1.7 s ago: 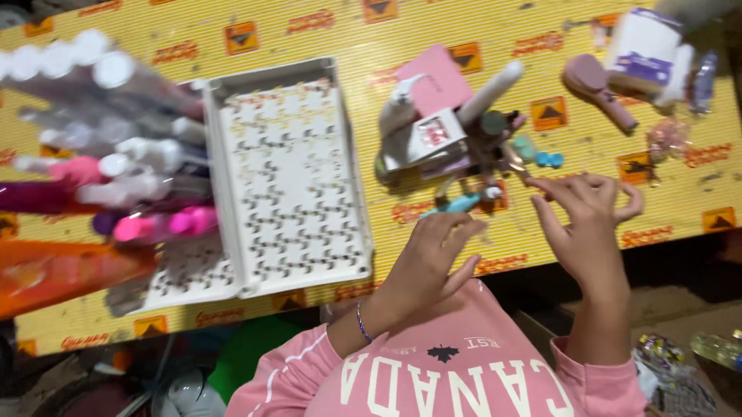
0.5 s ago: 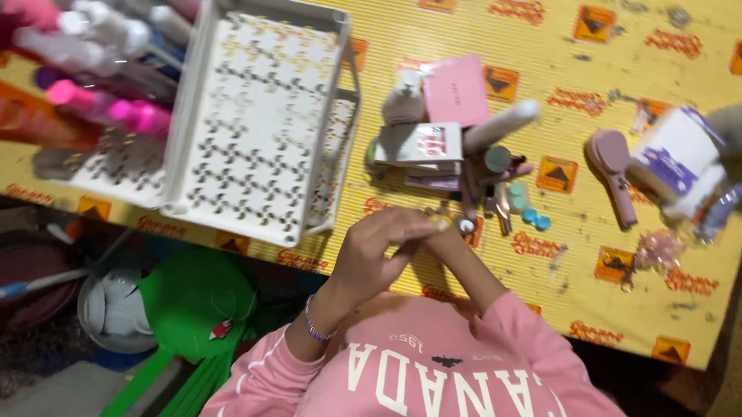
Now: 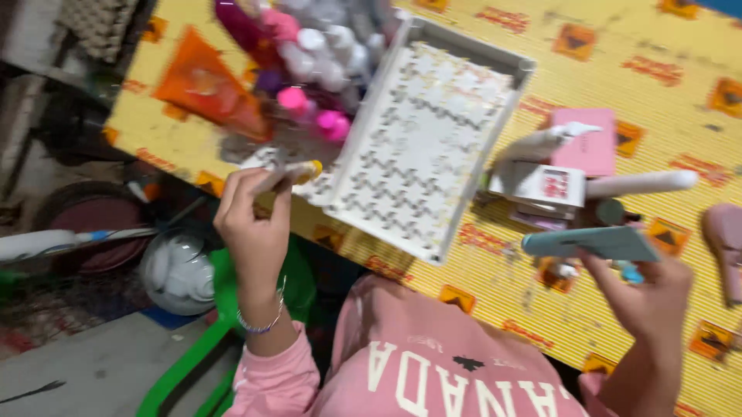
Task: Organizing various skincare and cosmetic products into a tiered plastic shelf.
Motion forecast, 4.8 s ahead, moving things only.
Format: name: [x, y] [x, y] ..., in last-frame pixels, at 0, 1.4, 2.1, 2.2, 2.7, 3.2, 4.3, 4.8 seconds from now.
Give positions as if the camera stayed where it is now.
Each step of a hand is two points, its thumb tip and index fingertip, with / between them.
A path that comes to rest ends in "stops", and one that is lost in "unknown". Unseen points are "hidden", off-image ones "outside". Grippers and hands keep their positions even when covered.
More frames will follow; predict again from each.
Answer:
light blue cosmetic tube: [591, 243] [229, 156] [229, 137] [231, 135] [249, 112] [233, 128] [247, 150] [247, 150]
small white tube with yellow cap: [288, 175] [184, 129] [178, 128] [181, 126] hidden hidden hidden hidden
left hand: [287, 186]/[277, 175] [210, 172]/[178, 123] [196, 171]/[162, 114] [192, 170]/[155, 114] [221, 142]/[188, 111] [207, 138]/[198, 115] [283, 193]/[284, 185] [541, 273]/[579, 260]
right hand: [579, 257]/[594, 242] [226, 141]/[200, 129] [228, 131]/[173, 137] [231, 127]/[176, 133] [223, 136]/[212, 122] [220, 145]/[216, 140] [316, 146]/[314, 136] [666, 302]/[674, 288]

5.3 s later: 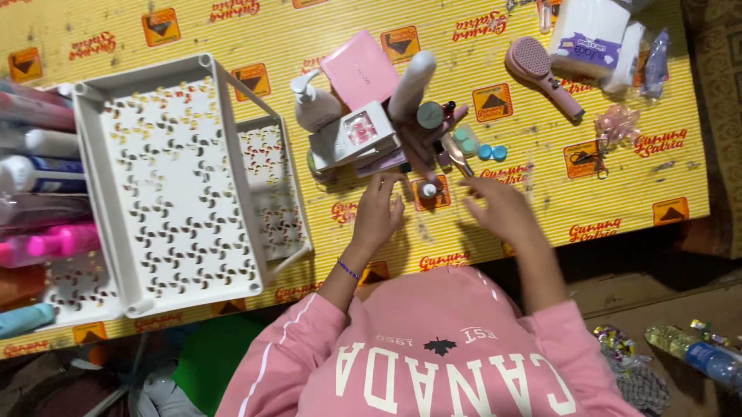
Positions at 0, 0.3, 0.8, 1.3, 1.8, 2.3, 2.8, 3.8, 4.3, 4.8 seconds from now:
light blue cosmetic tube: [23, 320] [23, 320] [23, 320] [23, 320] [23, 320] [23, 320] [23, 320] [23, 320] outside outside
small dropper bottle with white top: [428, 191] [424, 198] [405, 209] [402, 212] [401, 217] [358, 245] [2, 328] outside stops
pink bottle with round metallic cap: [430, 117] [430, 117] [430, 117] [430, 117] [425, 123] [465, 123] [216, 232] [53, 313] [42, 319] [47, 317]
left hand: [399, 203]/[404, 180] [409, 216]/[411, 195] [415, 221]/[408, 200] [405, 223]/[406, 200] [402, 230]/[405, 204] [377, 249]/[359, 218] [29, 303]/outside outside outside outside
right hand: [468, 203]/[462, 182] [427, 206]/[421, 187] [434, 194]/[430, 178] [449, 157]/[462, 136] [432, 129]/[435, 106] [449, 133]/[473, 116] [208, 257]/[173, 212] [38, 333]/outside [33, 336]/outside [34, 340]/outside

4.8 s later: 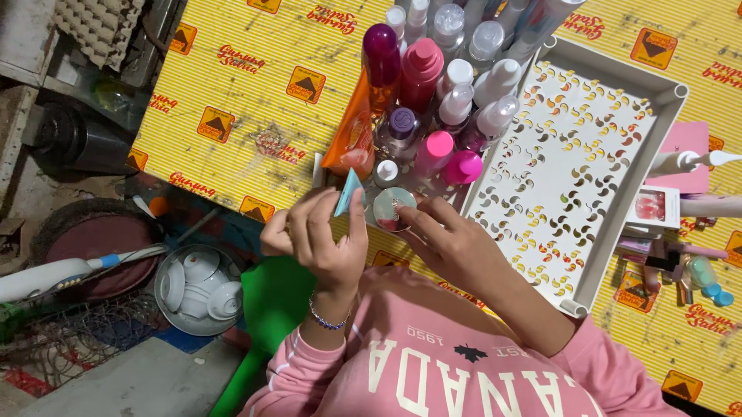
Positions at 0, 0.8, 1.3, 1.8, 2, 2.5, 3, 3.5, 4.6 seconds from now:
small dropper bottle with white top: [386, 173] [386, 170] [401, 169] [417, 181] [424, 184] [419, 185] [411, 179] stops
pink bottle with round metallic cap: [394, 210] [395, 209] [389, 205] [389, 201] [390, 199] [392, 198] [381, 198] stops
red nail polish with black cap: [714, 217] [714, 217] [714, 217] [714, 217] [714, 217] [714, 217] [714, 217] [714, 217] [666, 220]
mauve nail polish with black cap: [679, 261] [679, 261] [679, 261] [679, 261] [679, 261] [679, 261] [679, 261] [679, 261] [637, 261]
left hand: [362, 188]/[343, 191] [424, 223]/[387, 201] [410, 219]/[391, 202] [413, 212]/[391, 205] [408, 209]/[396, 201] [415, 209]/[403, 191] [601, 324]/[602, 295] [654, 327]/[668, 313] [624, 273]/[631, 269]
right hand: [411, 232]/[399, 210] [403, 179]/[386, 158] [431, 175]/[411, 158] [446, 183]/[432, 171] [450, 186]/[435, 175] [439, 187]/[424, 169] [653, 252]/[649, 239] [714, 323]/[709, 315] [653, 226]/[658, 220]

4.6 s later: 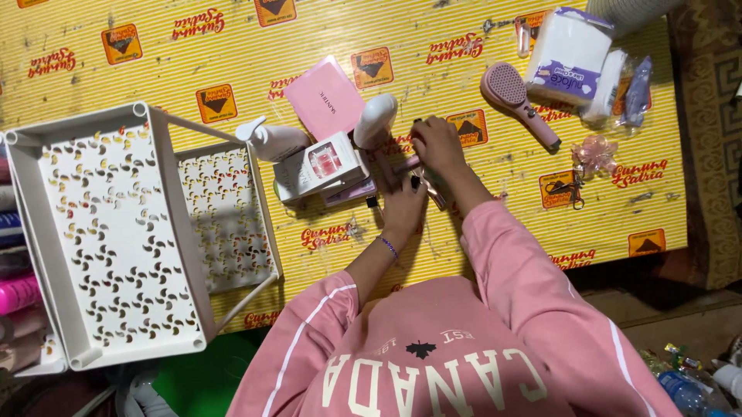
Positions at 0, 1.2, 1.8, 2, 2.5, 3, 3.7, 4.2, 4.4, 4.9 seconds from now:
red nail polish with black cap: [417, 127] outside outside outside hidden hidden hidden [7, 315] stops
mauve nail polish with black cap: [415, 182] outside hidden hidden hidden hidden hidden hidden hidden hidden
left hand: [418, 196]/[422, 189] outside outside outside outside outside outside [47, 361]/[59, 348] [205, 342]/[210, 335] [357, 262]/[360, 244]
right hand: [414, 140]/[415, 131] outside outside outside outside outside [13, 340]/outside [168, 295]/[149, 281] [277, 286]/[273, 263] [448, 247]/[446, 227]

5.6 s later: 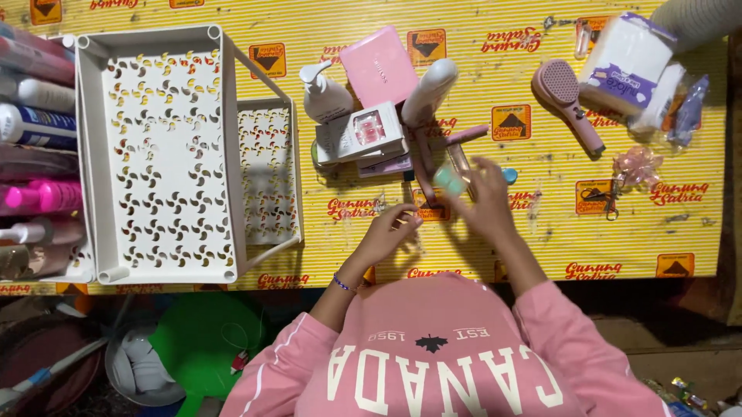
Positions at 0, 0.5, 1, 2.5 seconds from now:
mint green contact lens case: [449, 181] [405, 219] [382, 224] [22, 303]
blue contact lens case: [508, 176] [489, 177] [443, 174] [75, 250]
left hand: [419, 226]/[419, 210] [406, 219]/[406, 207] [379, 236]/[374, 200] [53, 310]/[11, 299]
right hand: [451, 194]/[460, 172] [491, 190]/[492, 167] [442, 184]/[442, 160] [97, 259]/[78, 239]

